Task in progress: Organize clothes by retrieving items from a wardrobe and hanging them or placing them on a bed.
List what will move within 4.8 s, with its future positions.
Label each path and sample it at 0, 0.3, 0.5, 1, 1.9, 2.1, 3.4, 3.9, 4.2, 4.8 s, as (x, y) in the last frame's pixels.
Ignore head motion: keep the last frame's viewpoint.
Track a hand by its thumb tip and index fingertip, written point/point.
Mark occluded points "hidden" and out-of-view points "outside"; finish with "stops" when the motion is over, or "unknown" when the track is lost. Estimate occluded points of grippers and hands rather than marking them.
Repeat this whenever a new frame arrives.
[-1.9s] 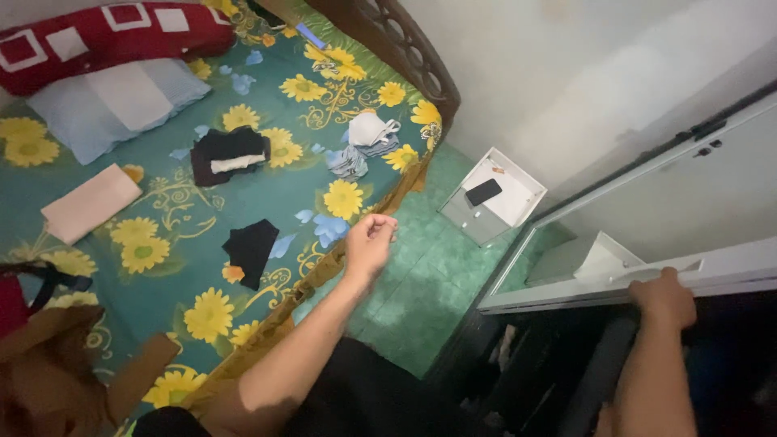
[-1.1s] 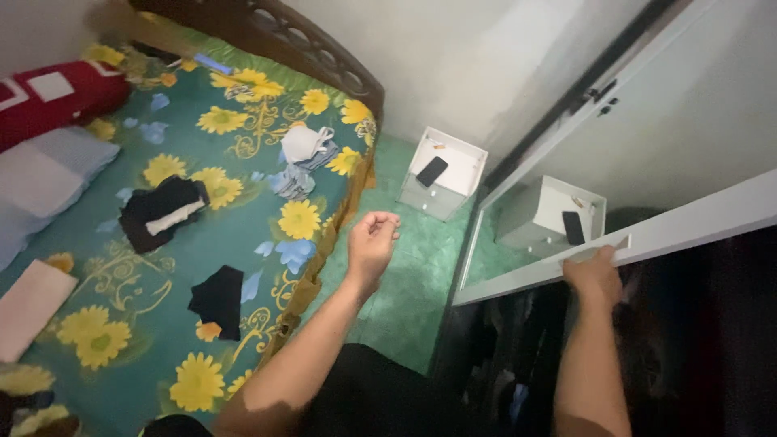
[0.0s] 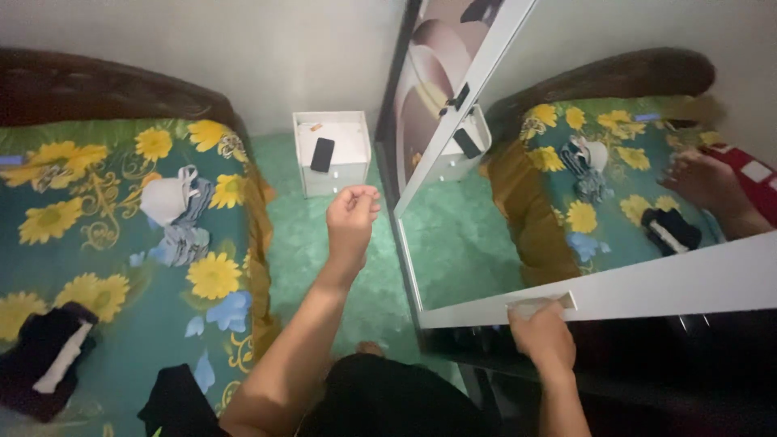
mirrored sliding wardrobe door: (595, 176) (607, 191) (612, 209) (615, 221) outside stops
feather-print sliding wardrobe door: (427, 79) (427, 79) (427, 79) (427, 79) (427, 79) (427, 79) outside outside outside outside
left hand: (368, 193)/(373, 191) (389, 178)/(395, 177) (411, 169)/(415, 169) (504, 227)/(510, 229) (399, 50)/(398, 52) (384, 17)/(382, 16) outside outside outside (442, 3)/outside
right hand: (511, 309)/(549, 308) (518, 330)/(560, 333) (526, 344)/(564, 359) (526, 344)/(551, 344) (439, 141)/(450, 125) (431, 105)/(442, 81) (440, 67)/(466, 53) (446, 84)/(471, 82) (458, 135)/(474, 132) (461, 125)/(471, 125)

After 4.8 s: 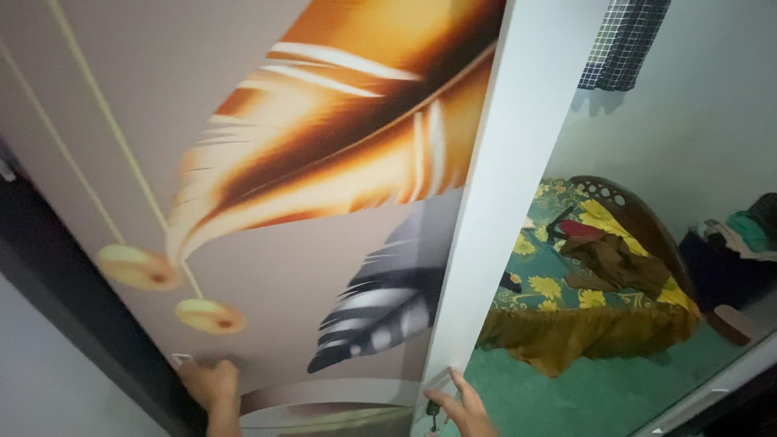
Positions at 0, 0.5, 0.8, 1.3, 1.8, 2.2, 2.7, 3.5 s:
feather-print sliding wardrobe door: (297, 225) (313, 227) (340, 228) (396, 222) (426, 216) (435, 218) (448, 231) (466, 282)
left hand: (227, 363)/(202, 360) (275, 359)/(257, 354) (325, 372)/(302, 356) (397, 379)/(377, 363) (390, 357)/(367, 345) (404, 357)/(380, 345) (424, 362)/(401, 345) (397, 407)/(404, 412)
right hand: (436, 409)/(427, 392) (439, 429)/(437, 390) (434, 434)/(427, 392) (450, 435)/(444, 391) (446, 436)/(441, 395) outside/(443, 407) outside/(442, 420) outside

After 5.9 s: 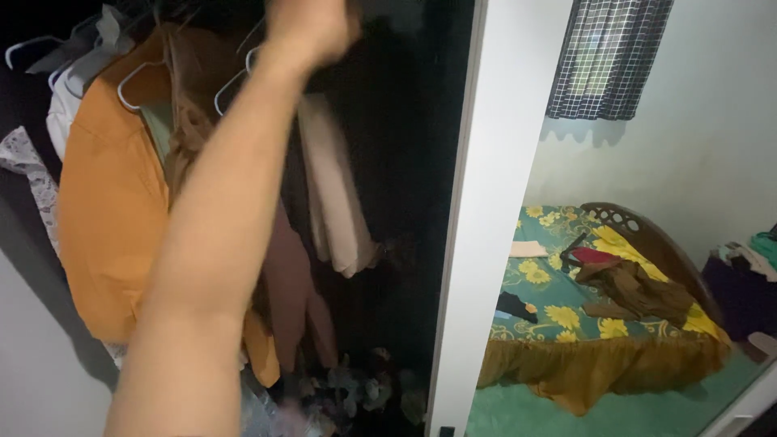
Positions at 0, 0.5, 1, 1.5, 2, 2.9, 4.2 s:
white wire hanger with black garment: hidden (296, 168) (165, 320) outside hidden hidden hidden
left hand: (355, 16)/(348, 14) (260, 93)/(242, 98) (54, 279)/(42, 292) outside unknown

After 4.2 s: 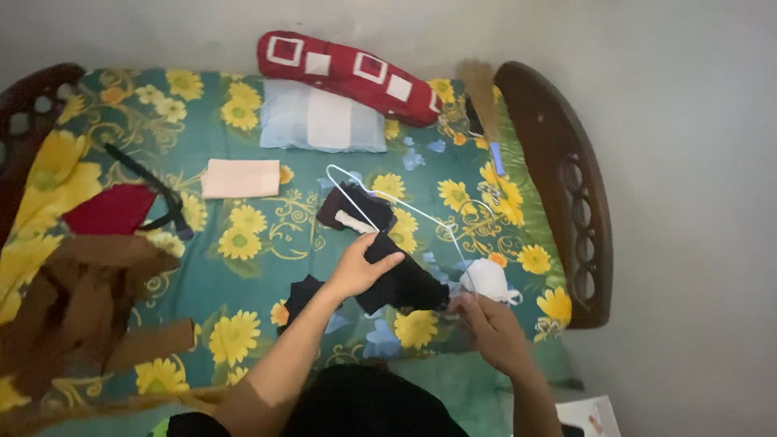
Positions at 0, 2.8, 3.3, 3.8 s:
white wire hanger with black garment: (398, 261) hidden hidden (309, 227)
red lace camisole: (112, 211) (96, 196) (99, 173) (82, 112)
left hand: (400, 257)/(389, 245) (137, 228)/(133, 231) (90, 168)/(114, 162) (24, 18)/outside

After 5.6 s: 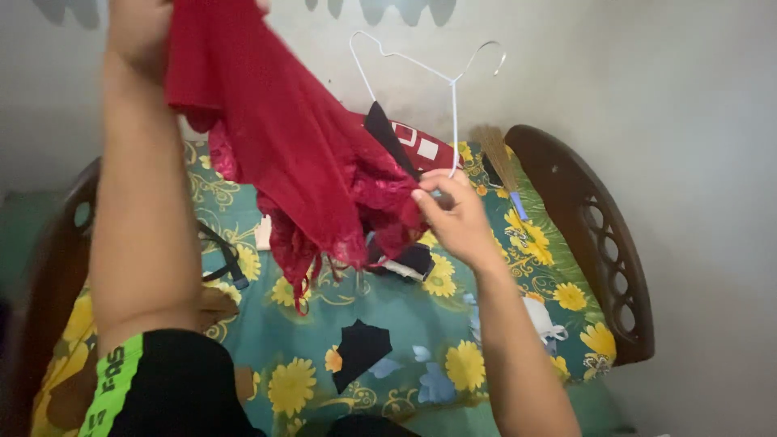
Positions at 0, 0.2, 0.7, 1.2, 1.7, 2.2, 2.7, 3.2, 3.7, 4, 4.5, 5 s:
white wire hanger with black garment: (391, 136) (419, 140) (454, 150) (510, 161) (542, 175) (522, 190) (583, 205) (618, 257) (683, 282) (718, 186) (560, 161) (511, 177)
red lace camisole: (297, 146) (319, 177) (459, 261) (494, 301) (442, 272) (463, 261) (432, 294) (451, 253) (464, 258) (462, 291) (488, 353) (475, 356)
right hand: (415, 195)/(420, 190) (447, 197)/(452, 196) (477, 201)/(484, 197) (523, 216)/(530, 214) (544, 224)/(550, 224) (528, 238)/(529, 228) (619, 258)/(633, 216) (768, 363)/outside outside outside (646, 208)/(641, 192) (633, 240)/(570, 214)

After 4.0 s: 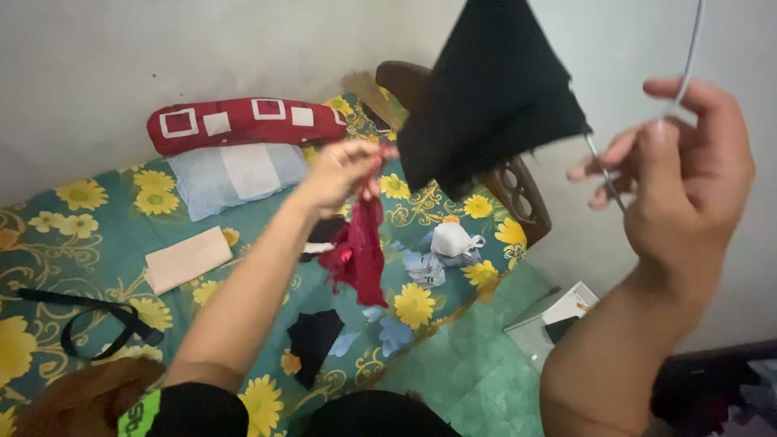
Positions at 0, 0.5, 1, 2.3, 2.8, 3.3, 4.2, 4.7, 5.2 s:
white wire hanger with black garment: (516, 67) (391, 88) (352, 120) (333, 132) (308, 137) (311, 147) (350, 199) (413, 156) (431, 143)
red lace camisole: (362, 249) (393, 299) (378, 309) (404, 292) (409, 274) (424, 274) (409, 289) (434, 269) (449, 276)
left hand: (377, 159)/(382, 156) (443, 208)/(441, 202) (439, 195)/(436, 184) (430, 169)/(432, 150) (401, 143)/(416, 129) (418, 155)/(430, 145) (449, 181)/(452, 165) (316, 161)/(320, 172) (412, 278)/(397, 260)
right hand: (652, 125)/(652, 91) (477, 109)/(470, 95) (475, 143)/(421, 138) (442, 178)/(436, 170) (460, 188)/(480, 190) (461, 199)/(451, 191) (442, 207)/(445, 198) (487, 169)/(492, 168) (517, 157)/(521, 156)

